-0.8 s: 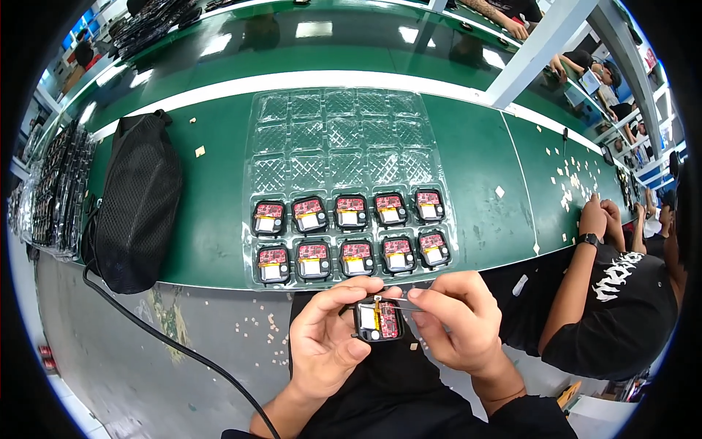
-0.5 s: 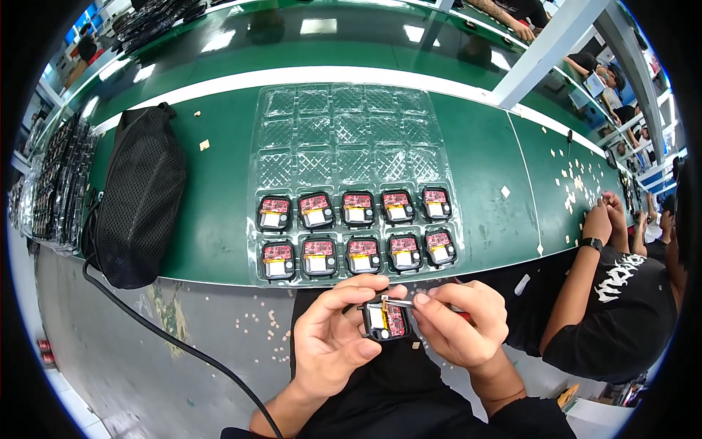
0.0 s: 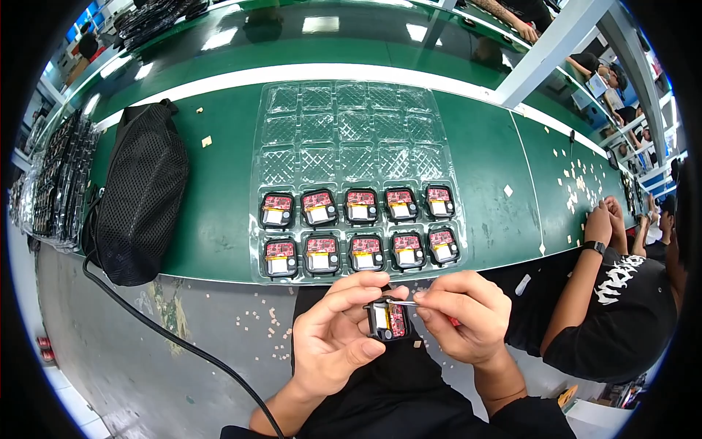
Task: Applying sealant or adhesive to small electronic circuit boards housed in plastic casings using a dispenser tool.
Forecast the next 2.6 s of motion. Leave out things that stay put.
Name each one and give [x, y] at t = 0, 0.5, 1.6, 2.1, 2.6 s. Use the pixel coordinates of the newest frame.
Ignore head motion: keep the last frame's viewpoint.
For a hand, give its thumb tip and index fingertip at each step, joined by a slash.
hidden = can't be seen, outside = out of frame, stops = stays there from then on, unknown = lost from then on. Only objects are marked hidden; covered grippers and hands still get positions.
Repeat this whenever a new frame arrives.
black plastic casing with red circuit board: [389, 319] [391, 318] [385, 313] [384, 315] [363, 310]
thin metal tool with red handle: [428, 308] [430, 306] [425, 303] [422, 304] [434, 285]
left hand: [381, 352]/[376, 289] [385, 350]/[379, 284] [373, 331]/[373, 272] [376, 335]/[372, 275] [362, 345]/[346, 284]
right hand: [416, 308]/[420, 294] [419, 308]/[421, 294] [414, 302]/[419, 293] [410, 302]/[414, 293] [425, 285]/[433, 273]

